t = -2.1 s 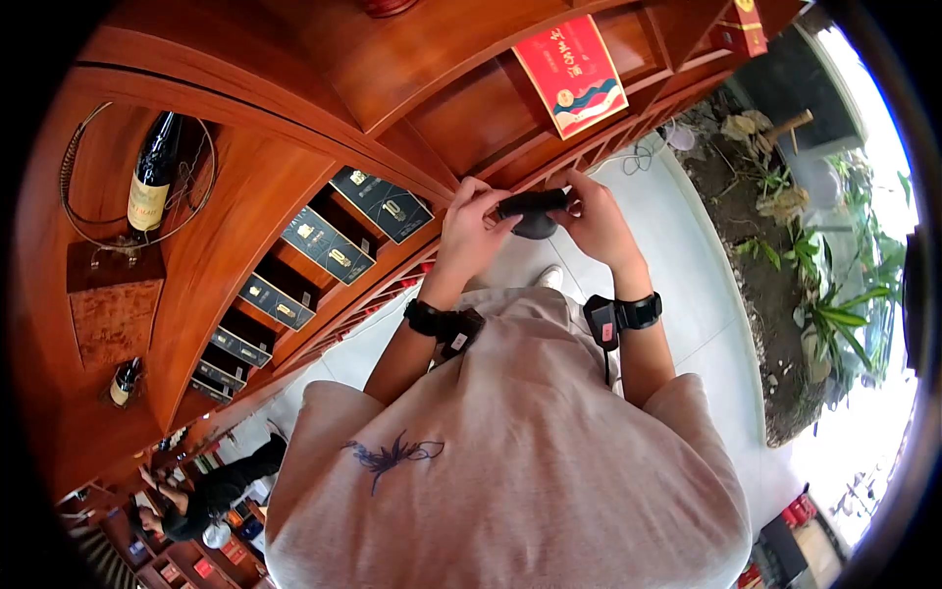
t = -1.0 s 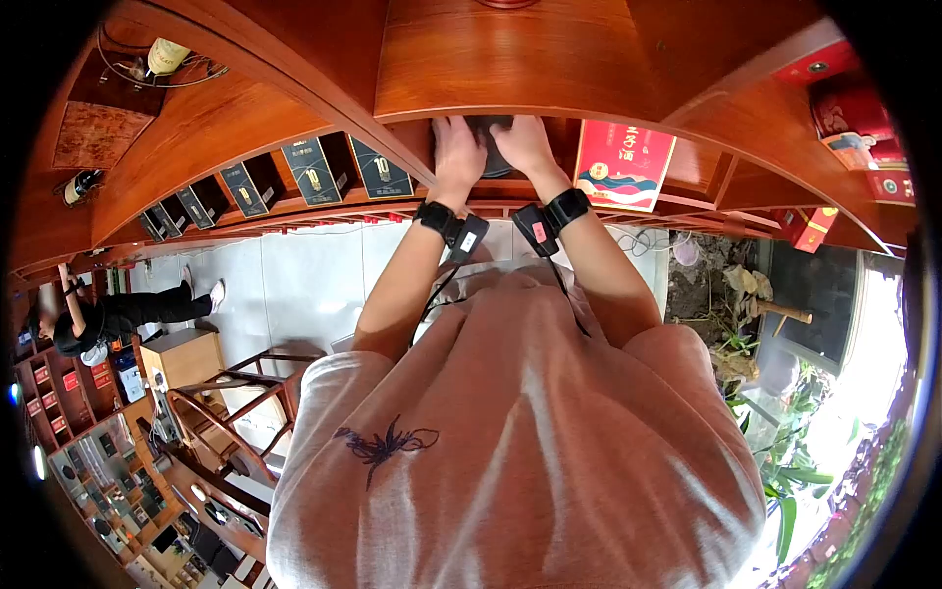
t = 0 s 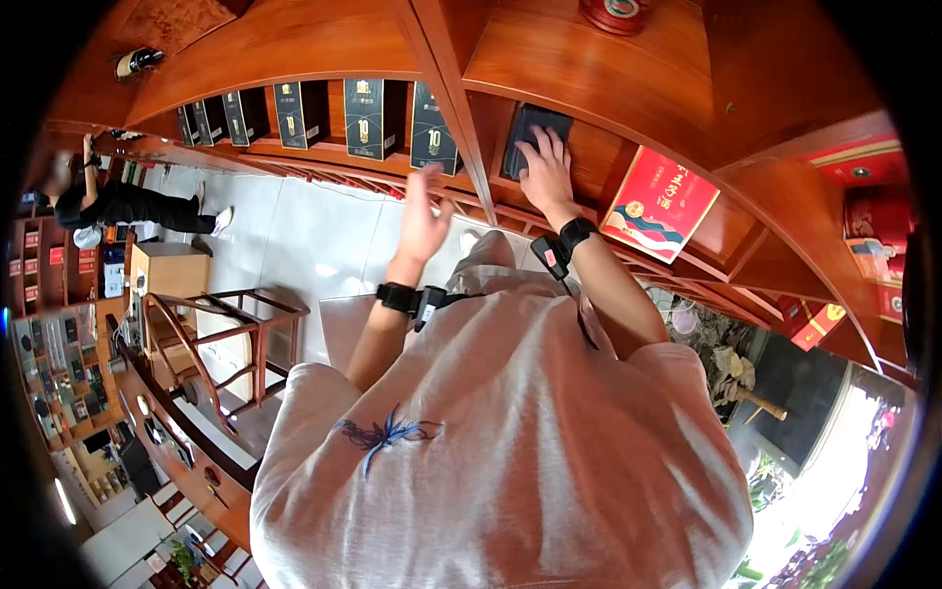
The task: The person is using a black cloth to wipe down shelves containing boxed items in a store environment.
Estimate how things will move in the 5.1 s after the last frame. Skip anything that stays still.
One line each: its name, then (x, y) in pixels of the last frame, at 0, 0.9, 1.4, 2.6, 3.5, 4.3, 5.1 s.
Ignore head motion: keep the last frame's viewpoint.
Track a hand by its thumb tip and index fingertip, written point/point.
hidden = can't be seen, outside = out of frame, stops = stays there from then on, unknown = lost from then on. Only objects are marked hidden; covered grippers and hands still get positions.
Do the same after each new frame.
black cloth: (533, 138) (523, 125) (531, 107) (522, 103) (601, 107) (568, 143) (564, 156)
left hand: (442, 197)/(437, 166) (415, 255)/(393, 224) (416, 217)/(393, 184) (452, 108)/(418, 94) (458, 113)/(420, 95) (462, 111)/(425, 94) (477, 106)/(443, 102)
right hand: (528, 171)/(520, 142) (527, 142)/(513, 98) (539, 123)/(534, 73) (523, 121)/(532, 77) (573, 140)/(586, 93) (538, 178)/(539, 138) (550, 193)/(573, 159)

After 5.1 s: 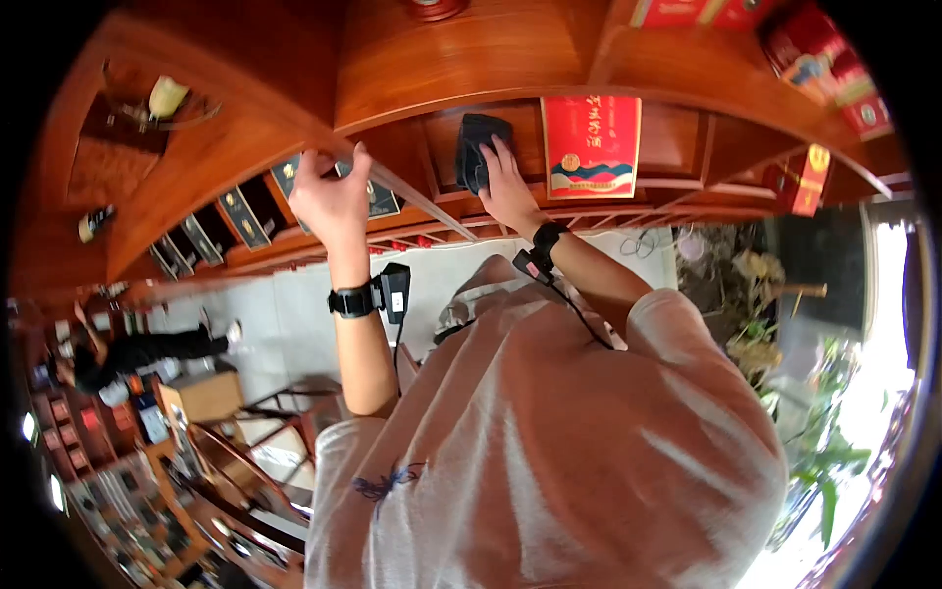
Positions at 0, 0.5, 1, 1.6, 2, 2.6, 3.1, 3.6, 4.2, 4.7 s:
black cloth: (480, 147) (472, 153) (522, 240) (658, 335) (719, 323) (699, 225) (650, 150) (650, 144) (643, 134) (644, 124)
left hand: (360, 145)/(333, 156) (362, 146)/(331, 158) (358, 153)/(325, 157) (643, 354)/(648, 302) (703, 328)/(704, 305) (696, 222)/(679, 213) (634, 198)/(626, 179) (556, 278)/(549, 266) (598, 184)/(599, 151) (596, 197)/(602, 153)
right hand: (484, 186)/(488, 146) (478, 155)/(495, 138) (524, 244)/(546, 228) (664, 359)/(671, 332) (732, 343)/(733, 319) (712, 231)/(711, 213) (665, 141)/(658, 131) (663, 124)/(668, 107) (643, 178)/(631, 158) (642, 157)/(633, 139)

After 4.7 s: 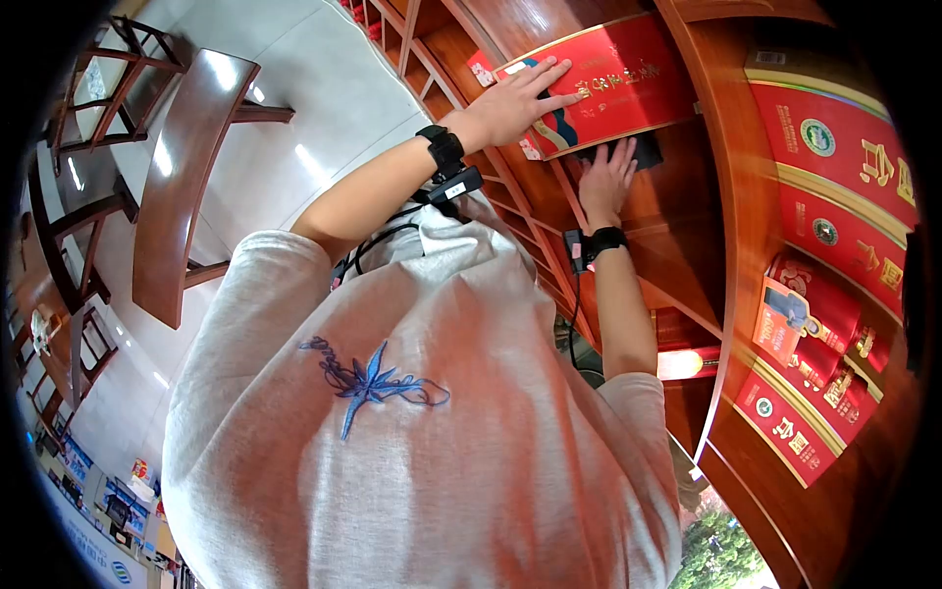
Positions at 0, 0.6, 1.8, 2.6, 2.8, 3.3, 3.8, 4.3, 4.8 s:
black cloth: (627, 150) (651, 140) (673, 161) (642, 196) (629, 197) (625, 180) (610, 156) (671, 185) (633, 199)
right hand: (590, 160)/(604, 143) (645, 142)/(664, 123) (658, 181)/(671, 161) (608, 201)/(624, 191) (595, 208)/(608, 198) (591, 186)/(603, 175) (585, 176)/(596, 165) (662, 184)/(683, 180) (601, 213)/(621, 200)

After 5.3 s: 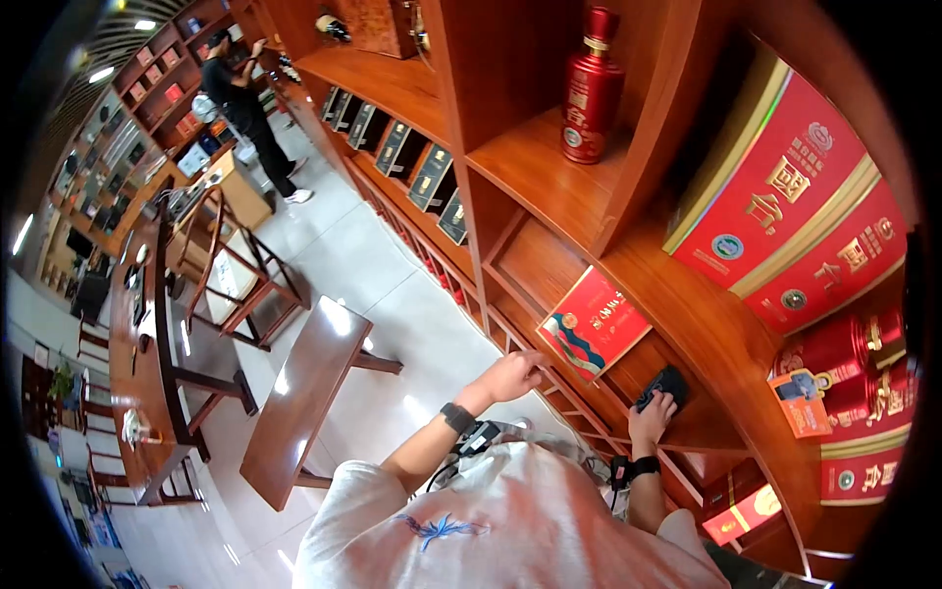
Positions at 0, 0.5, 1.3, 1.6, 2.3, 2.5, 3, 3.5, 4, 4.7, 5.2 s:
black cloth: (664, 387) (659, 398) (600, 472) (494, 547) (337, 571) (304, 577) (242, 542) (193, 525) (196, 566) outside outside
left hand: (538, 377)/(549, 363) (478, 438)/(480, 427) (480, 536)/(477, 523) (498, 553)/(477, 525) (346, 571)/(339, 563) (315, 575)/(308, 568) (252, 547)/(248, 540) (201, 532)/(204, 531) (201, 572)/(206, 574) outside outside
right hand: (640, 408)/(657, 392) (668, 398)/(684, 377) (615, 457)/(611, 444) (513, 546)/(502, 535) (342, 573)/(327, 567) (302, 576)/(292, 574) (237, 535)/(231, 535) (186, 515)/(182, 515) (186, 555)/(185, 557) outside outside

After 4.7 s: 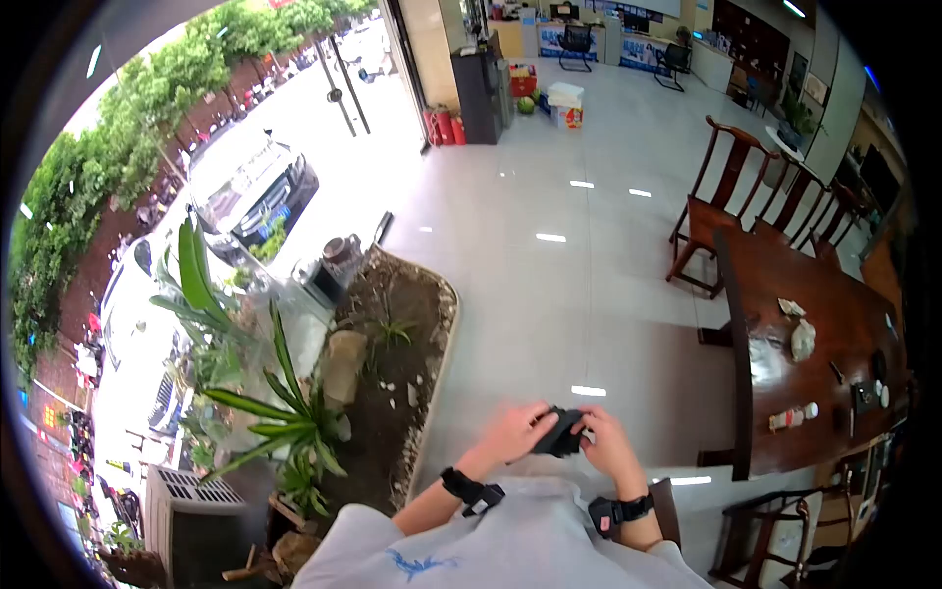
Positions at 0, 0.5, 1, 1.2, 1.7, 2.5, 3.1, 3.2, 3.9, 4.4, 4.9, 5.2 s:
black cloth: (561, 431) (587, 306) (642, 237) (660, 216) (681, 166) (739, 194) (767, 179) (765, 175) (767, 188) (774, 186) (785, 178) (802, 197)
left hand: (555, 420)/(544, 422) (593, 284)/(584, 289) (648, 226)/(639, 230) (665, 203)/(658, 207) (684, 157)/(679, 160) (749, 179)/(742, 178) (764, 176)/(759, 178) (759, 174)/(755, 175) (759, 183)/(760, 190) (766, 178)/(766, 183) (782, 171)/(785, 173) (806, 189)/(809, 190)
right hand: (584, 437)/(581, 430) (602, 305)/(606, 295) (651, 244)/(656, 229) (663, 221)/(669, 211) (684, 172)/(689, 172) (743, 214)/(745, 215) (777, 169)/(776, 169) (777, 164)/(776, 163) (778, 184)/(777, 183) (786, 186)/(785, 185) (794, 183)/(794, 181) (817, 202)/(816, 203)

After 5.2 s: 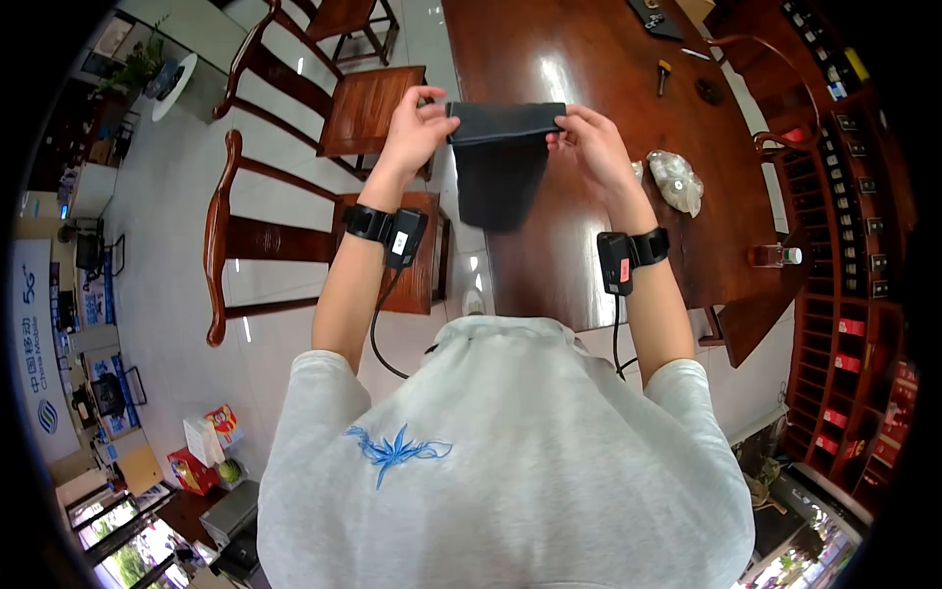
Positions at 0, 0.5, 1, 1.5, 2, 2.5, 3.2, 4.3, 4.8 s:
black cloth: (502, 155) (525, 133) (517, 211) (518, 207) (520, 176) (522, 176) (519, 190) (517, 219) (513, 231)
left hand: (457, 118)/(443, 96) (484, 177)/(470, 148) (483, 278)/(472, 264) (486, 257)/(474, 244) (479, 181)/(468, 169) (492, 196)/(485, 194) (481, 217)/(479, 219) (485, 252)/(482, 260) (497, 272)/(482, 273)
right hand: (559, 117)/(551, 114) (570, 182)/(565, 180) (550, 288)/(553, 281) (556, 262)/(563, 260) (580, 177)/(573, 177) (551, 201)/(555, 195) (552, 220)/(553, 219) (519, 270)/(524, 257) (520, 304)/(503, 294)

